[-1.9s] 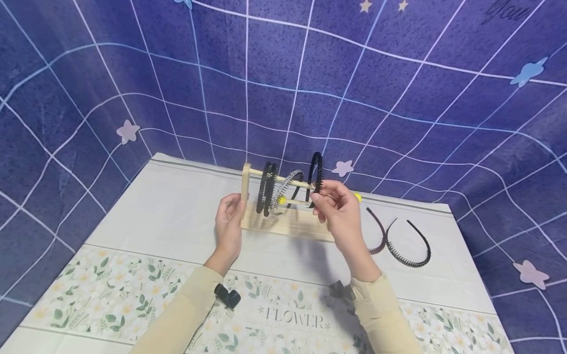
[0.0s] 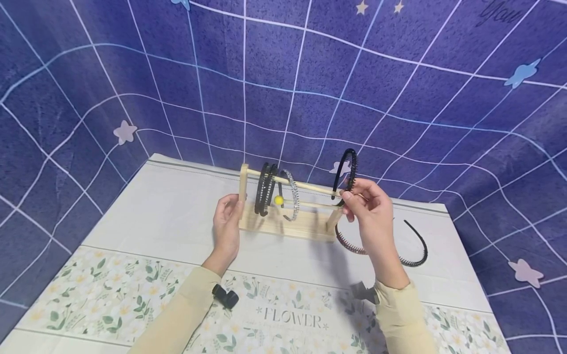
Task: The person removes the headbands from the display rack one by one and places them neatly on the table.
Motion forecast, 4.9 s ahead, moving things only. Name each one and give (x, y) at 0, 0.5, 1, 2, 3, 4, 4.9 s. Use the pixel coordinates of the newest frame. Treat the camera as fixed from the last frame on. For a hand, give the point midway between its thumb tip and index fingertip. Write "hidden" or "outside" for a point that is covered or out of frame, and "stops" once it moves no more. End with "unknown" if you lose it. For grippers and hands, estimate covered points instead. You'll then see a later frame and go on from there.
black toothed headband: (353, 165) (369, 165) (382, 170) (412, 195) (433, 223) (444, 264) (445, 272)
right hand: (339, 190) (354, 191) (367, 197) (405, 220) (440, 249) (460, 271) (456, 277)

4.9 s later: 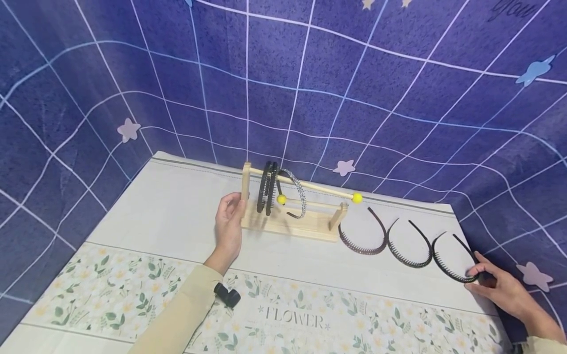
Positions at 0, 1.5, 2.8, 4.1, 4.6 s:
right hand: (461, 279) (421, 242) (336, 220) (297, 201) (298, 198)

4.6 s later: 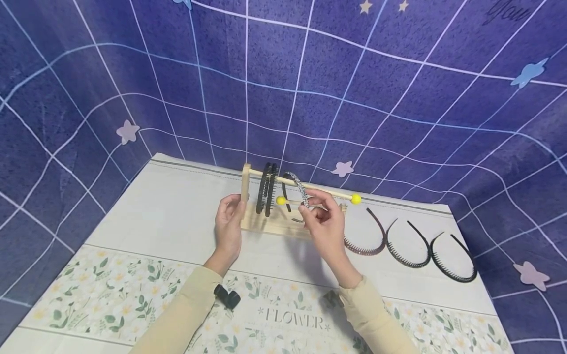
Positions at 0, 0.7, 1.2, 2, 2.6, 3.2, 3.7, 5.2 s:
silver rhinestone headband: (300, 187) (319, 176) (334, 170) (366, 167) (384, 172) (395, 189) (390, 200) (357, 281)
right hand: (297, 199) (315, 194) (330, 189) (361, 189) (379, 197) (389, 210) (390, 223) (378, 288)

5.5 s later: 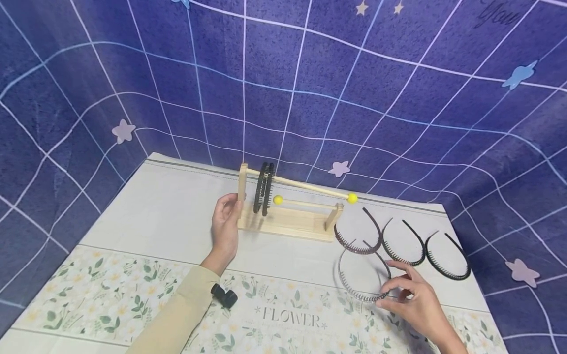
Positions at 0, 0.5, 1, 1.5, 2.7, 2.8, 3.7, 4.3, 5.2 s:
silver rhinestone headband: (353, 293) (354, 307) (355, 309) (380, 292) stops
black braided toothed headband: (268, 184) (268, 184) (268, 184) (268, 184) (268, 184) (268, 184) (269, 184) (269, 183) (288, 178)
right hand: (373, 299) (374, 312) (370, 314) (369, 292) (308, 224) (301, 221) (263, 201) (260, 203) (280, 198)

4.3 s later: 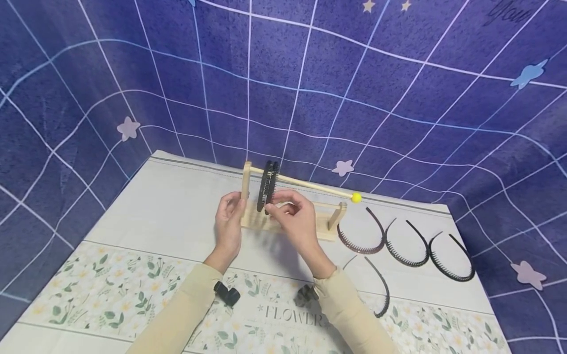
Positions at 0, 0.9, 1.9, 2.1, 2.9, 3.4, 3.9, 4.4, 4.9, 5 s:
black braided toothed headband: (272, 182) (291, 177) (318, 169) (323, 166) (355, 167) (375, 170) (380, 183) (385, 201) (400, 216) (403, 219)
right hand: (264, 201) (284, 196) (310, 190) (314, 189) (345, 193) (365, 198) (371, 211) (379, 229) (397, 241) (400, 242)

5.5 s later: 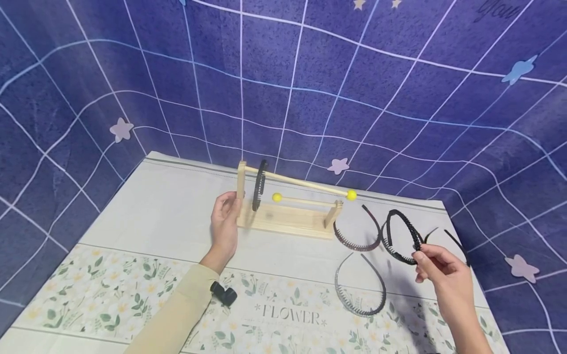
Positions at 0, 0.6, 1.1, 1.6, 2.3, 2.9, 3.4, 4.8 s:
black braided toothed headband: (410, 226) (406, 249) (400, 292) (405, 312) (405, 320) stops
right hand: (410, 252) (418, 277) (421, 302) (427, 317) (428, 325) (424, 325) (418, 315) (350, 243)

